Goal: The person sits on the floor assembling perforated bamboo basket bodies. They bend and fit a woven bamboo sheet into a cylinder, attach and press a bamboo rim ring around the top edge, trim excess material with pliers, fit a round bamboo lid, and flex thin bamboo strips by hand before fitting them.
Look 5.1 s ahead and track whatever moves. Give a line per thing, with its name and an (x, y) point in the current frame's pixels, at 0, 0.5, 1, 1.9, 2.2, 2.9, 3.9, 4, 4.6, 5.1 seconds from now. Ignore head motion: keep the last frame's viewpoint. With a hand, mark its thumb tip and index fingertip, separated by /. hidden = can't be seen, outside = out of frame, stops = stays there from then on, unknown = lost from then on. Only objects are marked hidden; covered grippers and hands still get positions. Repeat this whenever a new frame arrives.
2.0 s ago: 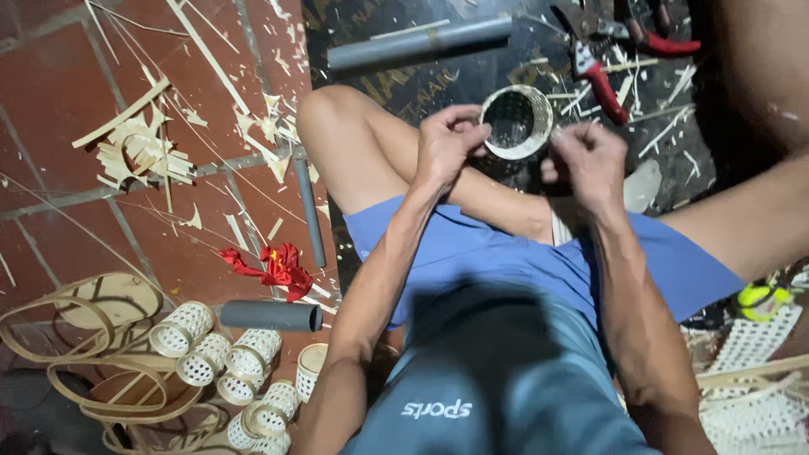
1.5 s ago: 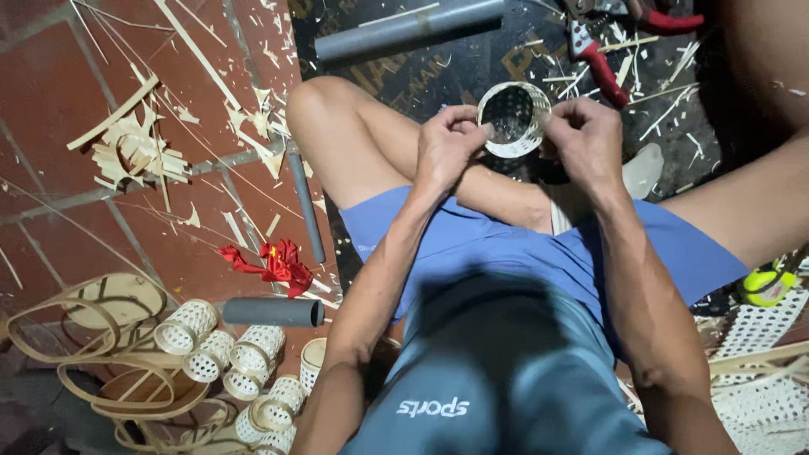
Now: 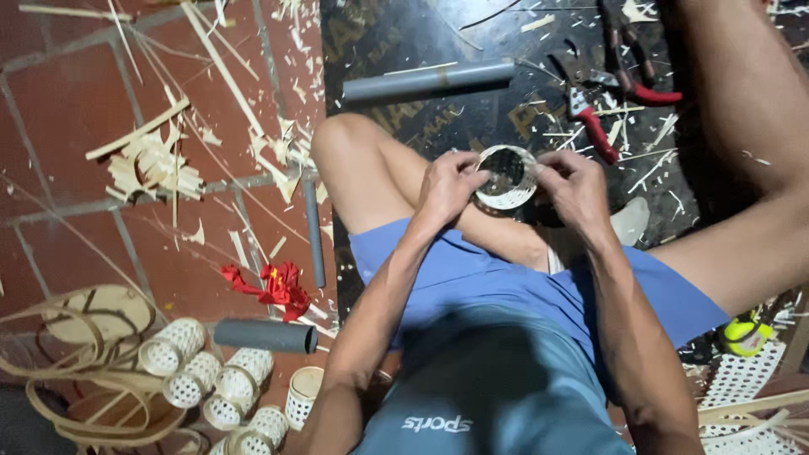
woven bamboo basket cylinder: (506, 177) (505, 161) stops
thin bamboo rim strip: (490, 16) (490, 16) (500, 13) (372, 128) (384, 160) (399, 138) (420, 135) (422, 135) (497, 132) (468, 121)
dark-handled pliers: (624, 48) (624, 48) (624, 48) (624, 48) (603, 36) (562, 160) (541, 188) (536, 188) (596, 161) (574, 163)
left hand: (484, 171)/(478, 157) (475, 142)/(473, 130) (449, 136)/(450, 127) (458, 126)/(461, 115) (475, 153)/(482, 140) (508, 129)/(514, 116) (517, 154)/(509, 155) (516, 153)/(508, 155) (385, 162)/(392, 150) (343, 108)/(359, 84)
right hand: (537, 167)/(538, 167) (525, 172)/(520, 173) (510, 39)/(508, 33) (526, 91)/(530, 77) (591, 71)/(622, 47) (560, 203)/(564, 177) (544, 228)/(538, 219) (541, 231)/(541, 225) (569, 203)/(581, 198) (551, 204)/(557, 195)

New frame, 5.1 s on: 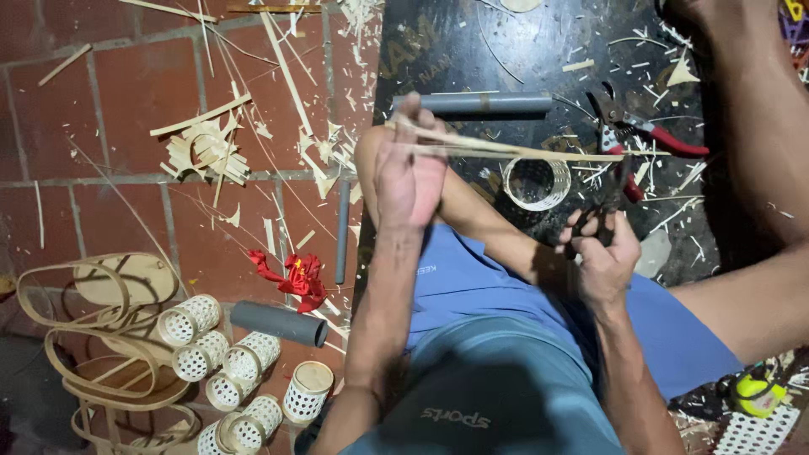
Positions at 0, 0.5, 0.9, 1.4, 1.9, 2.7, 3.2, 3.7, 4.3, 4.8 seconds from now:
thin bamboo rim strip: (506, 152) (408, 242) (429, 166) (442, 152) (416, 184) (480, 201) (475, 198) (424, 158) (429, 150) (493, 205)
dark-handled pliers: (607, 202) (619, 193) (587, 182) (574, 205) (577, 204) (636, 111) (664, 67) stops
red-handled pruning shears: (622, 134) (622, 134) (622, 134) (622, 134) (622, 134) (622, 134) (615, 142) (638, 154) (571, 239) (644, 149)
left hand: (399, 122)/(415, 104) (504, 132)/(519, 110) (546, 172)/(552, 157) (543, 190)/(542, 184) (536, 185)/(542, 176) (504, 164)/(510, 159) (497, 166)/(503, 163) (505, 183)/(508, 176) (517, 190)/(518, 184) (417, 113)/(430, 108)
right hand: (578, 240)/(586, 232) (613, 219)/(625, 203) (583, 218)/(601, 203) (570, 235)/(577, 229) (569, 232)/(584, 235) (589, 175)/(596, 167) (603, 155)/(645, 118) (622, 190)/(618, 168) (568, 253)/(570, 201) (635, 166)/(662, 133)

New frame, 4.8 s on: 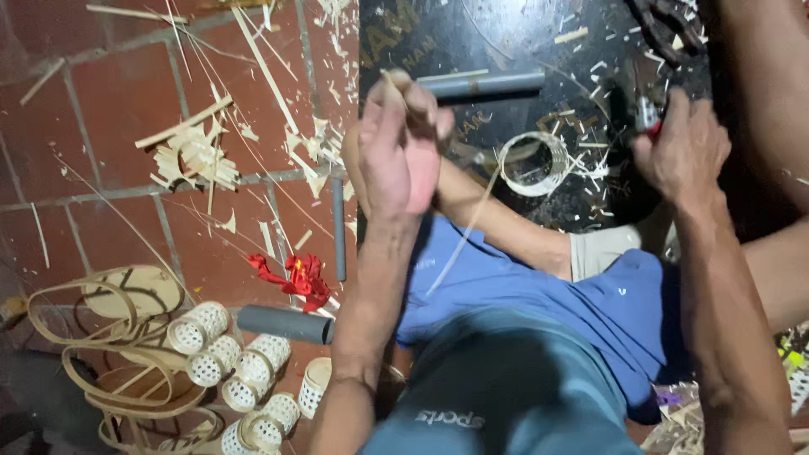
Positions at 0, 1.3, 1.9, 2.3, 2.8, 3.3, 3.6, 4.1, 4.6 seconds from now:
thin bamboo rim strip: (487, 192) (266, 157) (588, 177) (554, 217) (556, 194) (529, 203) (545, 180) (548, 164) (551, 162)
red-handled pruning shears: (647, 114) (650, 131) stops
left hand: (397, 101)/(411, 94) (127, 207)/(141, 200) (384, 151)/(416, 144) (493, 247)/(498, 241) (482, 252)/(497, 238) (468, 250)/(485, 240) (492, 231)/(504, 220) (501, 215)/(494, 206) (507, 209)/(496, 201)
right hand: (638, 133)/(666, 94) (496, 44)/(530, 4) (797, 139)/(757, 136) (619, 279)/(613, 264) (566, 277)/(557, 259) (551, 287)/(541, 274) (536, 272)/(539, 267) (513, 245)/(527, 238) (520, 245)/(533, 235)

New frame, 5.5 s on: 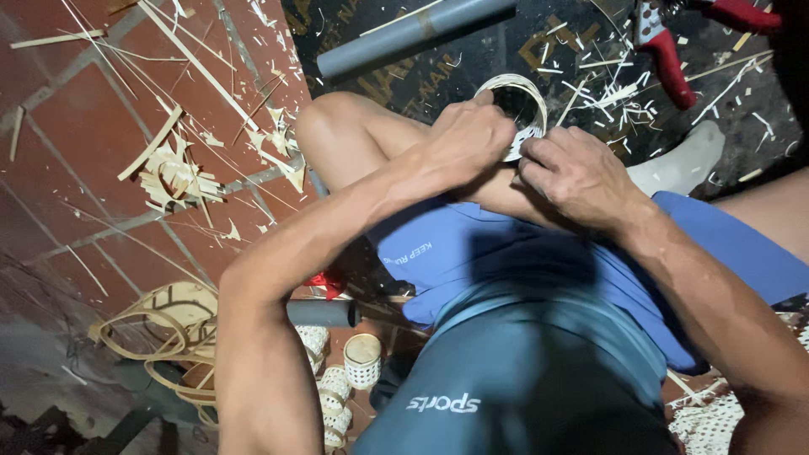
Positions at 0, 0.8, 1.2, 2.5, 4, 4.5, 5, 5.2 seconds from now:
woven bamboo basket cylinder: (513, 116) (510, 119) (508, 121) (500, 103) (540, 110) (496, 144) (451, 231) (463, 195)
thin bamboo rim strip: (521, 81) (516, 82) (512, 79) (503, 79) (576, 83) (530, 176) (482, 274) (493, 226)
left hand: (496, 143)/(491, 141) (488, 162)/(499, 144) (483, 164)/(498, 146) (494, 159)/(484, 157) (545, 182)/(546, 166) (490, 194)/(493, 183) (451, 263)/(451, 262) (469, 232)/(475, 226)
right hand: (522, 189)/(527, 169) (513, 193)/(525, 181) (512, 177)/(525, 163) (536, 141)/(544, 146) (605, 125)/(601, 119) (583, 140)/(587, 107) (536, 288)/(514, 232) (514, 239)/(504, 207)

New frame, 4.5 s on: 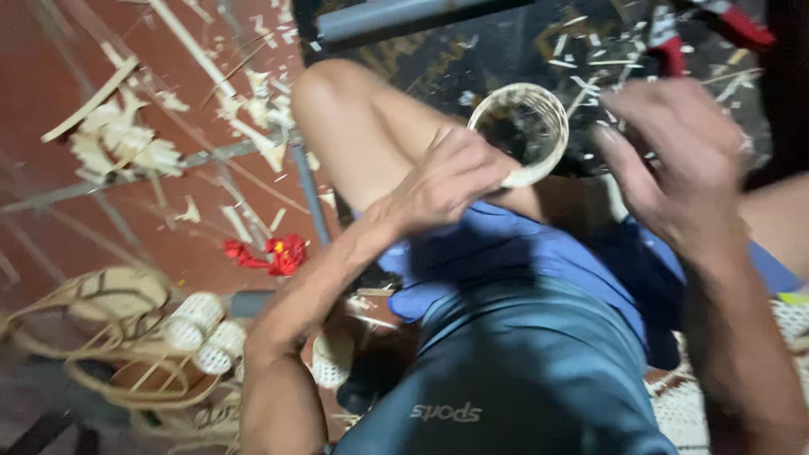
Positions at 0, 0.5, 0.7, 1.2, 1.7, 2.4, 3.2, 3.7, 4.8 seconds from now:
woven bamboo basket cylinder: (518, 134) (485, 210) (489, 176) (481, 185) (475, 187) (473, 176) (469, 167) (467, 168) (474, 162)
thin bamboo rim strip: (537, 172) (490, 268) (499, 219) (483, 166) (474, 168) (471, 169) (467, 157) (465, 157) (470, 145)
left hand: (494, 187)/(499, 176) (454, 256)/(458, 254) (471, 224)/(479, 219) (471, 241)/(468, 236) (456, 236)/(462, 232) (466, 231)/(470, 221) (453, 213)/(463, 204) (455, 214)/(462, 207) (447, 211)/(454, 198)
right hand: (600, 138)/(610, 104) (545, 283)/(530, 226) (520, 233)/(516, 200) (507, 242)/(493, 224) (507, 232)/(499, 224) (500, 213)/(517, 209) (497, 200)/(516, 194) (495, 200)/(514, 192) (502, 208)/(482, 191)

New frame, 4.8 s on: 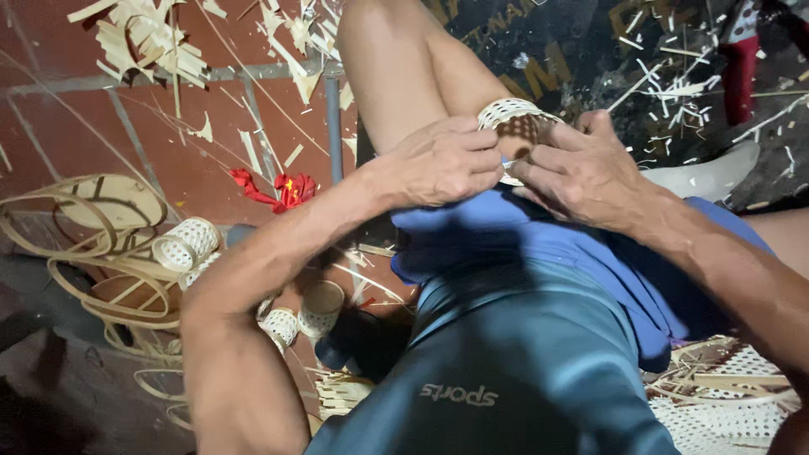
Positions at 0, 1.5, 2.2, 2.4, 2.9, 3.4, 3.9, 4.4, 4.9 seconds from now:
woven bamboo basket cylinder: (518, 136) (561, 127) (562, 112) (565, 118) (585, 85) (572, 129) (576, 128) (579, 136) (579, 110)
thin bamboo rim strip: (518, 118) (570, 91) (573, 71) (577, 76) (595, 45) (562, 160) (567, 164) (571, 178) (565, 153)
left hand: (480, 181)/(491, 169) (537, 98)/(546, 87) (545, 94)/(558, 60) (545, 92)/(571, 58) (567, 60)/(584, 28) (544, 166)/(548, 146) (553, 172)/(563, 151) (565, 130)/(579, 120) (551, 127)/(544, 98)
right hand: (533, 191)/(517, 170) (583, 116)/(594, 101) (594, 103)/(603, 93) (595, 96)/(606, 90) (617, 65)/(629, 55) (586, 175)/(599, 155) (584, 172)/(601, 162) (595, 143)/(605, 129) (598, 134)/(625, 124)

